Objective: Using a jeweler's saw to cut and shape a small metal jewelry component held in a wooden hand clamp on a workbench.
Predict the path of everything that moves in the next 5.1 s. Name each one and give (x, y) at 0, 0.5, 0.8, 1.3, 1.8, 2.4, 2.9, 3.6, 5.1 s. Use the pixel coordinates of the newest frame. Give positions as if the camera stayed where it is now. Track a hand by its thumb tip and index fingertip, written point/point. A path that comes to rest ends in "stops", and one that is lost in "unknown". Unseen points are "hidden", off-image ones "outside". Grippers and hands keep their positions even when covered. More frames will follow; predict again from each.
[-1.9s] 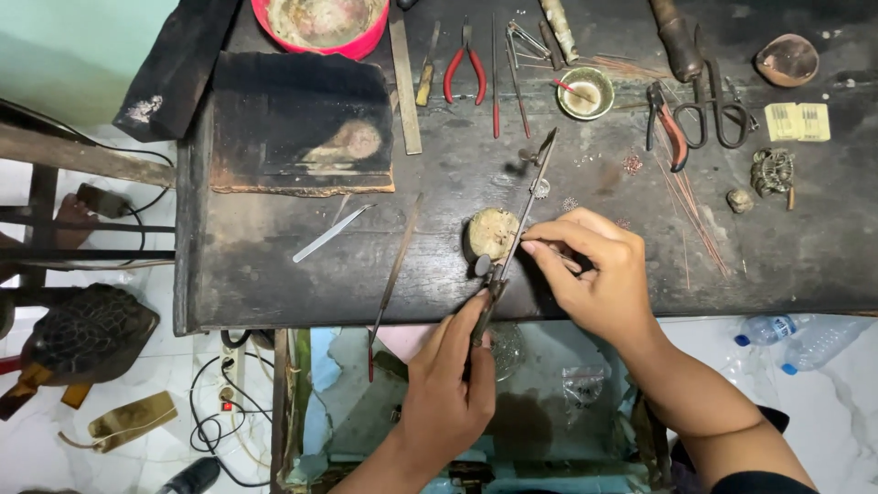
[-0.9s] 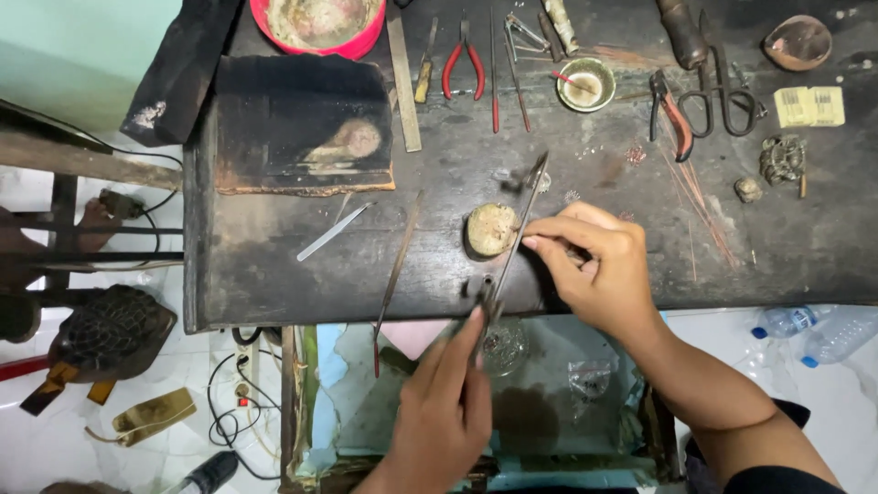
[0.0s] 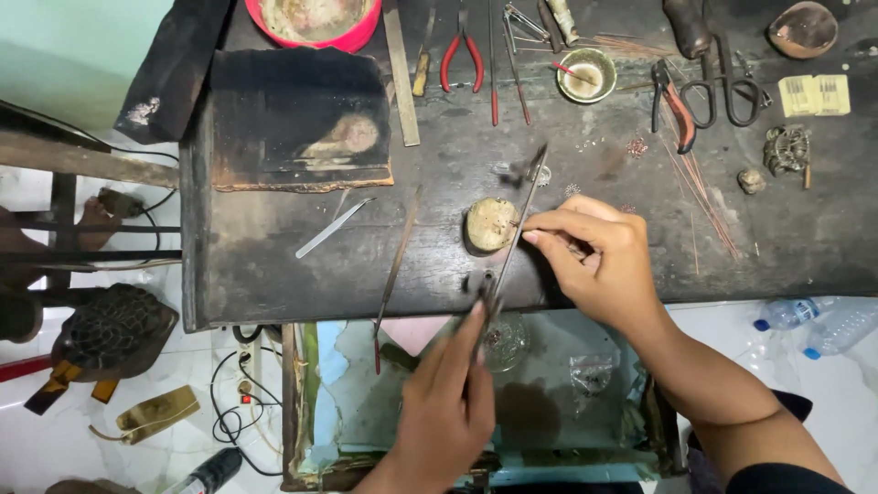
jeweler's saw with wooden handle: (505, 261) (498, 260) (504, 252) (503, 262) (504, 245) (505, 244) (504, 261) (507, 250) (284, 229)
thin copper rod workpiece: (545, 233) (542, 233) (543, 232) (544, 235) (542, 233) (544, 233) (544, 233) (544, 234) (578, 216)
left hand: (480, 356)/(479, 310) (476, 360)/(474, 315) (487, 342)/(484, 294) (480, 355)/(478, 308) (489, 332)/(486, 288) (487, 334)/(486, 287) (485, 371)/(479, 313) (487, 347)/(486, 293) (337, 323)/(319, 290)
right hand: (529, 229)/(525, 231) (530, 229)/(524, 231) (530, 228)/(524, 233) (529, 231)/(524, 234) (528, 228)/(525, 233) (529, 229)/(523, 234) (529, 230)/(523, 235) (528, 229)/(523, 234) (574, 210)/(562, 206)

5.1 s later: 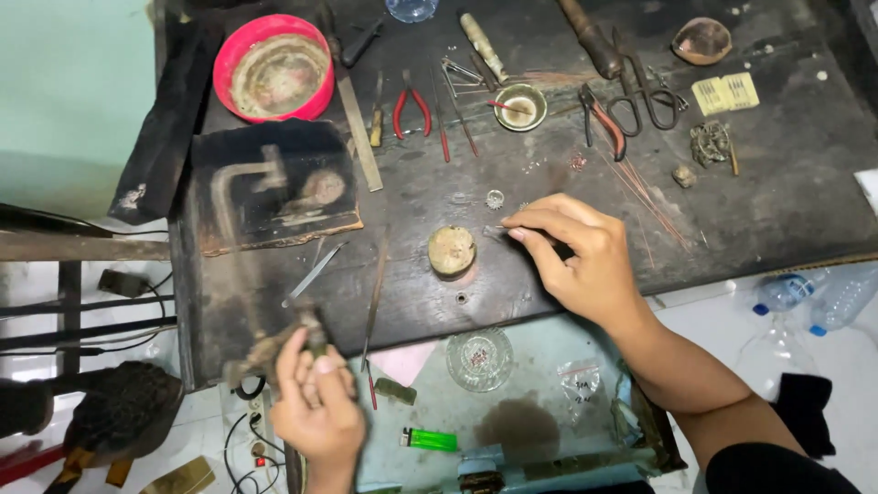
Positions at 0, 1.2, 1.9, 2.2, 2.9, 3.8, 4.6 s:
flat metal file: (376, 295) (376, 295) (376, 295) (376, 295) (384, 302) (461, 296) (467, 263)
thin copper rod workpiece: (521, 231) (490, 235) (486, 336) (470, 316) (488, 302) (494, 252) (492, 251)
left hand: (325, 361)/(306, 332) (302, 345)/(283, 323) (295, 347)/(280, 329) (300, 352)/(287, 334) (378, 359)/(376, 337) (449, 342)/(452, 302) (460, 296)/(461, 267)
right hand: (517, 226)/(505, 224) (482, 233)/(470, 228) (484, 334)/(480, 347) (468, 316)/(468, 316) (481, 312)/(478, 294) (484, 249)/(476, 251) (482, 248)/(476, 253)

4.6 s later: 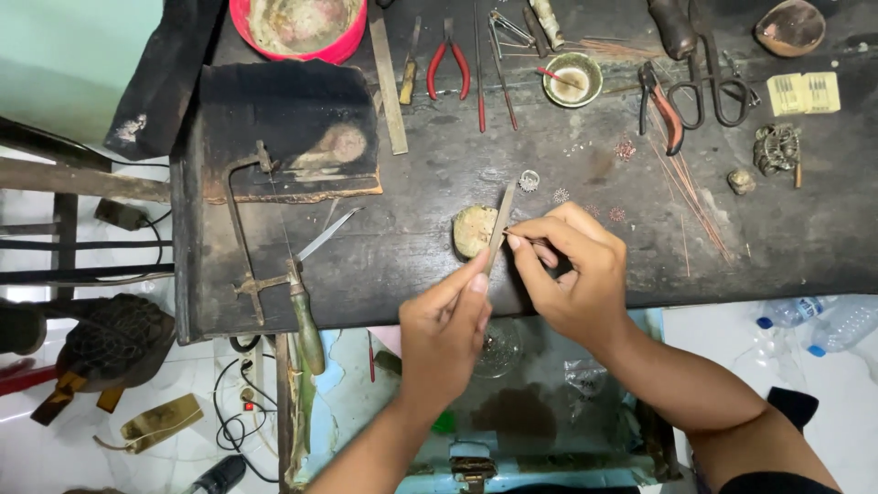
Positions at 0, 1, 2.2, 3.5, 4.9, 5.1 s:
flat metal file: (494, 247) (496, 225) (475, 237) (451, 222) (466, 238) (466, 238)
thin copper rod workpiece: (527, 239) (531, 240) (509, 301) (492, 299) (514, 318) (515, 317)
left hand: (482, 282)/(487, 251) (485, 265)/(490, 231) (496, 303)/(496, 293) (470, 299)/(473, 294) (494, 322)/(490, 315) (496, 322)/(492, 314)
right hand: (516, 234)/(509, 239) (520, 232)/(511, 237) (509, 297)/(505, 307) (508, 294)/(511, 292) (522, 323)/(549, 318) (521, 320)/(547, 318)

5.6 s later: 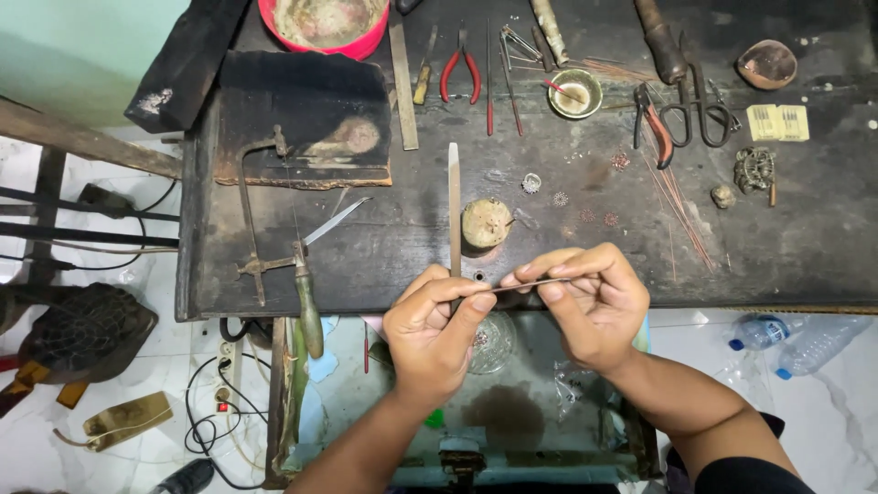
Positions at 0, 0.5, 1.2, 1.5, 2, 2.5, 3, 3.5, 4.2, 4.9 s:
jeweler's saw with wooden handle: (273, 228) (273, 228) (273, 228) (273, 228) (273, 228) (277, 226) (261, 224) (490, 262) (478, 259) (478, 256)
flat metal file: (456, 224) (484, 239) (455, 226) (389, 245) (378, 253) stops
thin copper rod workpiece: (523, 285) (527, 278) (509, 266) (549, 217) (521, 216) (517, 213) (514, 211) (518, 212) stops
left hand: (486, 292)/(484, 285) (516, 302)/(508, 288) (482, 280)/(483, 267) (396, 268)/(393, 233) (314, 325)/(284, 310) (338, 310)/(306, 287) (327, 324)/(312, 287) (478, 357)/(468, 301) (478, 360)/(466, 299) (462, 368)/(457, 311)
right hand: (545, 286)/(558, 278) (554, 252)/(558, 242) (525, 261)/(530, 245) (561, 213)/(549, 203) (529, 217)/(509, 204) (523, 215)/(504, 206) (519, 213)/(506, 202) (521, 214)/(510, 209) stops

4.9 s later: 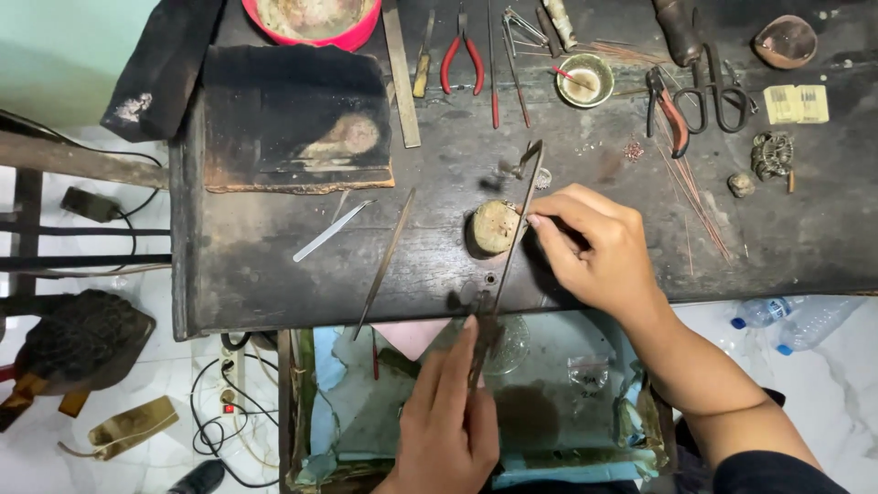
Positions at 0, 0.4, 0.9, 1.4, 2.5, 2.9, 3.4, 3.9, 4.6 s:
jeweler's saw with wooden handle: (503, 274) (512, 251) (518, 245) (514, 261) (520, 255) (521, 266) (524, 240) (523, 243) (521, 252)
thin copper rod workpiece: (539, 217) (548, 236) stops
left hand: (481, 380)/(473, 321) (488, 346)/(485, 300) (493, 341)/(491, 295) (487, 370)/(480, 318) (495, 351)/(491, 303) (500, 369)/(493, 314) (507, 327)/(500, 273) (504, 342)/(497, 289) (503, 358)/(495, 300)
right hand: (536, 214)/(531, 217) (542, 233)/(534, 231) (534, 233)/(533, 235) stops

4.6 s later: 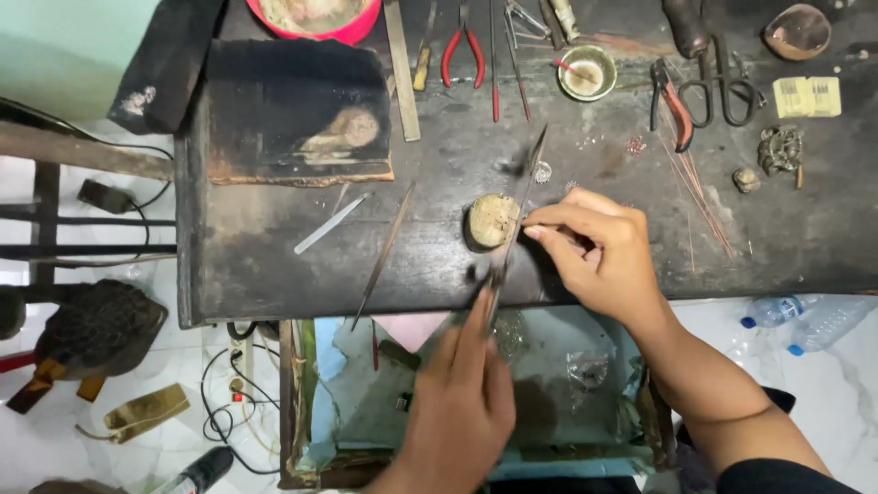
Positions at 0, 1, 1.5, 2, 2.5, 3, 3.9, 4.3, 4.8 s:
jeweler's saw with wooden handle: (509, 244) (510, 237) (507, 244) (503, 261) (487, 256) (365, 243) (361, 234) (373, 237) (498, 281)
thin copper rod workpiece: (545, 228) (543, 227) (543, 227) (544, 229) (560, 219) (557, 228) (512, 313) (512, 289) (534, 207)
left hand: (496, 350)/(488, 293) (498, 332)/(491, 281) (496, 343)/(488, 292) (491, 352)/(482, 302) (472, 351)/(471, 315) (396, 329)/(385, 296) (388, 330)/(379, 296) (398, 335)/(389, 300) (474, 382)/(471, 327)
right hand: (531, 224)/(527, 229) (529, 225)/(528, 228) (527, 226)/(526, 227) (529, 225)/(525, 226) (549, 217)/(550, 212) (552, 226)/(545, 219) (508, 314)/(504, 317) (512, 286)/(502, 290) (530, 203)/(519, 206)

